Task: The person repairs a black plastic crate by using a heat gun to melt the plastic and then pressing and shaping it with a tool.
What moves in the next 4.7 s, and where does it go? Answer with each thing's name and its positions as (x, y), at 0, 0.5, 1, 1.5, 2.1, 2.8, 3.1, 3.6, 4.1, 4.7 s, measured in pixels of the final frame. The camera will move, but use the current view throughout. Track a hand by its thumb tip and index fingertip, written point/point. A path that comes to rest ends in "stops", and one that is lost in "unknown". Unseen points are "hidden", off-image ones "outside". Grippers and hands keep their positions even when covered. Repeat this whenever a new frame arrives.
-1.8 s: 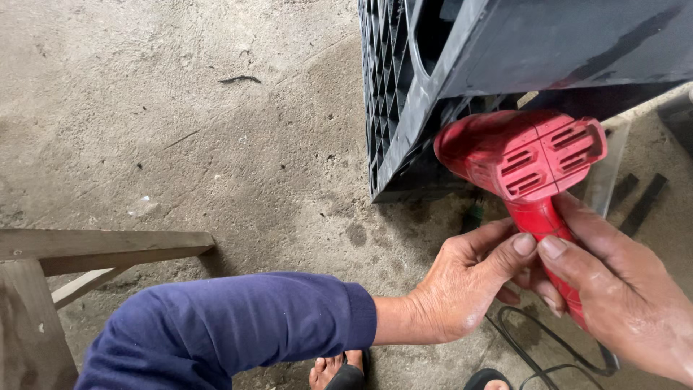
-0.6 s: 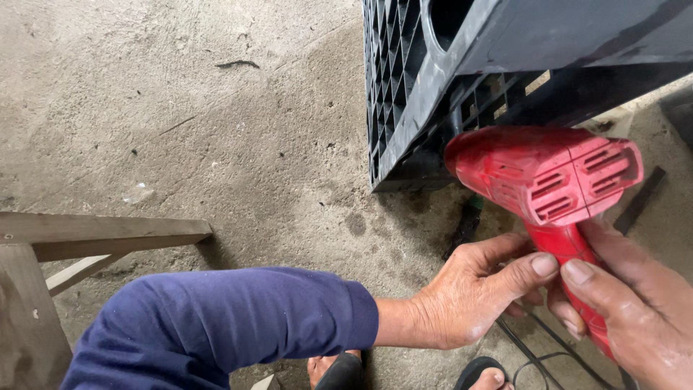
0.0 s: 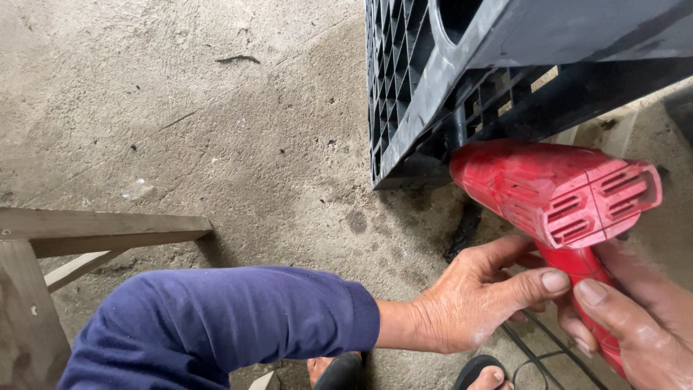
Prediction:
red corded heat gun: (557, 199) (555, 202) (553, 203) (506, 257) (539, 238) (538, 216) (537, 200) (535, 193) (534, 180) (508, 201)
left hand: (557, 279)/(563, 263) (557, 280)/(563, 258) (557, 281)/(562, 265) (541, 342)/(554, 316) (550, 311)/(560, 295) (550, 287)/(558, 263) (550, 269)/(550, 242) (551, 262)/(546, 234) (552, 248)/(537, 208) (558, 272)/(549, 243)
right hand: (587, 287)/(564, 237) (584, 287)/(562, 239) (585, 291)/(562, 244) (577, 315)/(545, 301) (581, 293)/(578, 257) (568, 289)/(565, 244) (557, 275)/(552, 244) (555, 274)/(556, 227) (551, 263)/(546, 212) (540, 279)/(539, 254)

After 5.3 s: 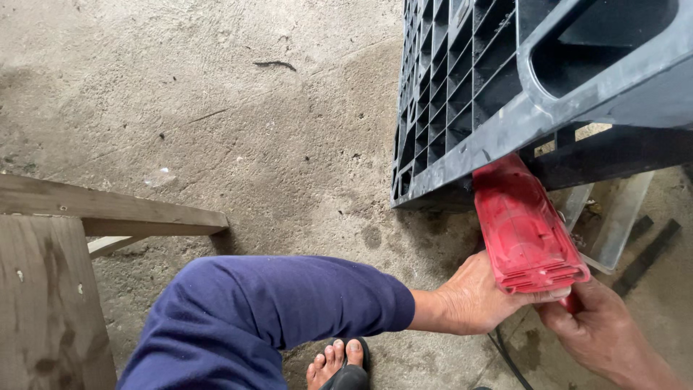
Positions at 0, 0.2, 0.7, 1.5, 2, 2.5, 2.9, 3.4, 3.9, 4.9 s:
red corded heat gun: (525, 225) (526, 222) (530, 219) (526, 212) (529, 211) (526, 203) (527, 202) (528, 202) (484, 197) (455, 203)
left hand: (561, 298)/(557, 279) (558, 291)/(556, 276) (563, 281)/(554, 265) (551, 271)/(550, 254) (555, 267)/(551, 252) (545, 250)/(545, 233) (545, 245)/(542, 232) (544, 243)/(541, 234) (526, 234)/(516, 223) (497, 256)/(481, 237)
right hand: (544, 304)/(541, 285) (546, 299)/(540, 278) (544, 291)/(540, 269) (542, 282)/(537, 266) (543, 280)/(538, 265) (533, 262)/(528, 246) (533, 259)/(531, 242) (532, 255)/(529, 235) (508, 260)/(506, 203) (458, 273)/(468, 220)

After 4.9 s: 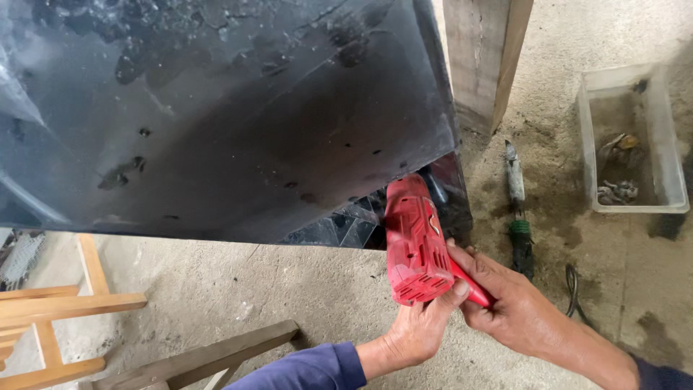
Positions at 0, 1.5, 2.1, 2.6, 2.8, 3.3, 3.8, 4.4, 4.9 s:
red corded heat gun: (418, 241) (415, 254) (411, 291) (417, 309) (419, 313) (429, 328) stops
left hand: (461, 286)/(461, 263) (460, 306)/(452, 268) (459, 352)/(448, 301) (465, 377)/(453, 320) (462, 384)/(451, 356) outside/(473, 358) outside/(485, 362) outside/(487, 372) outside/(481, 368)
right hand: (463, 305)/(451, 247) (460, 326)/(450, 260) (458, 373)/(444, 294) outside/(456, 323) outside/(464, 334) outside/(462, 349) outside/(461, 347) outside/(473, 350) outside/(476, 362)

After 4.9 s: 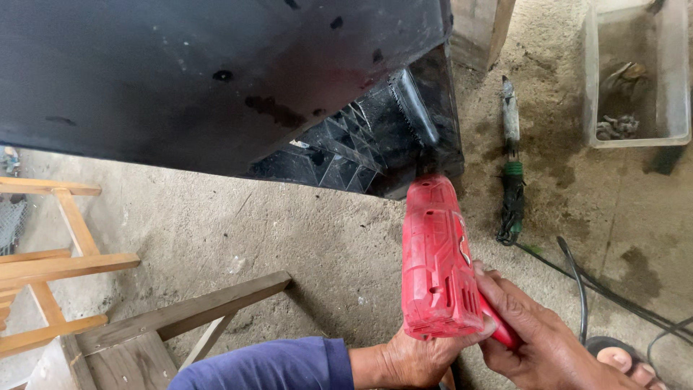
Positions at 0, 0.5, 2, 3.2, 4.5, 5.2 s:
red corded heat gun: (439, 260) (444, 258) (433, 238) (418, 194) (410, 177) (408, 176)
left hand: (490, 330)/(492, 295) (492, 331)/(494, 287) (478, 300)/(470, 257) (463, 246)/(463, 218) (452, 211)/(457, 189) (448, 208)/(455, 198)
right hand: (496, 334)/(481, 285) (496, 343)/(479, 274) (477, 315)/(471, 250) (468, 267)/(455, 199) (460, 234)/(442, 169) (458, 233)/(439, 168)

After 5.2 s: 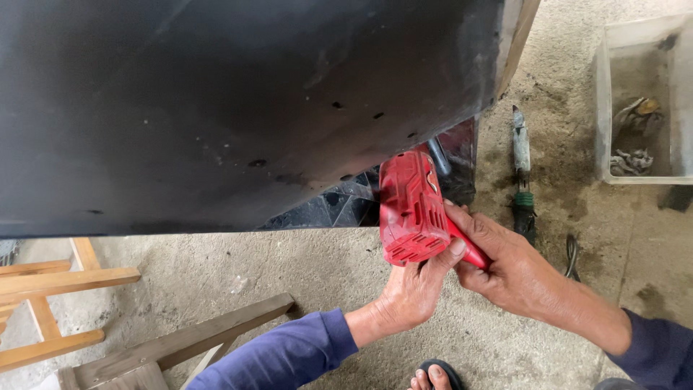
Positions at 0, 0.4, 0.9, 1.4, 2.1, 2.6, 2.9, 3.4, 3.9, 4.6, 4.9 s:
red corded heat gun: (415, 207) (407, 205) (405, 200) (407, 218) (406, 242) (408, 258) (418, 281) (461, 302) (473, 295) (546, 284) (542, 300)
left hand: (457, 244)/(462, 231) (448, 238)/(453, 229) (443, 234)/(448, 213) (451, 261)/(460, 238) (454, 302)/(462, 265) (455, 323)/(461, 301) (467, 355)/(473, 320) outside/(497, 356) outside/(516, 375) (592, 381)/(583, 347) outside/(578, 342)
right hand: (463, 266)/(447, 201) (459, 267)/(444, 197) (452, 261)/(436, 190) (458, 288)/(446, 212) (460, 325)/(448, 248) (462, 348)/(450, 264) (475, 377)/(459, 289) (499, 388)/(487, 327) (513, 375)/(501, 313) (645, 365)/(604, 310) (648, 372)/(600, 326)

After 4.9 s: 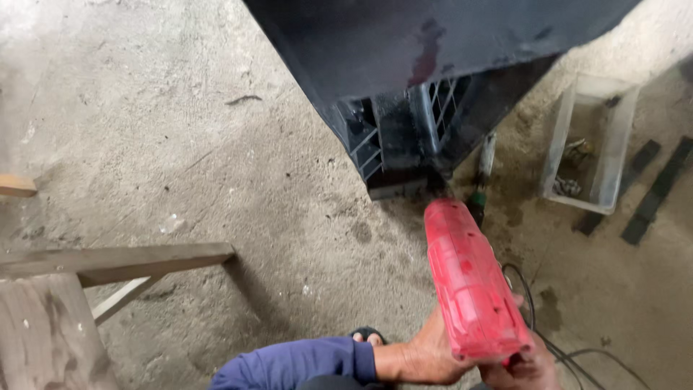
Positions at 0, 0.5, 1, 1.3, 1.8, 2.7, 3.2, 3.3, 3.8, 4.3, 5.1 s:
red corded heat gun: (471, 280) (469, 278) (470, 275) (474, 273) (473, 273) (474, 270) (480, 270) (481, 270) (478, 269) (481, 276) (478, 268)
left hand: (507, 361)/(510, 306) (498, 357)/(503, 298) (495, 347)/(496, 291) (493, 352)/(495, 300) (501, 342)/(499, 300) (500, 347)/(505, 293) (503, 341)/(504, 301) (502, 345)/(507, 297) (499, 350)/(503, 294) (506, 355)/(504, 299) (496, 345)/(499, 292)
right hand: (525, 341)/(496, 308) (485, 363)/(496, 327) (506, 342)/(498, 313) (493, 353)/(501, 313) (485, 349)/(500, 316) (492, 353)/(503, 318) (499, 361)/(512, 323) (519, 333)/(503, 301) (488, 354)/(506, 311) (505, 352)/(518, 311) (496, 362)/(514, 312)

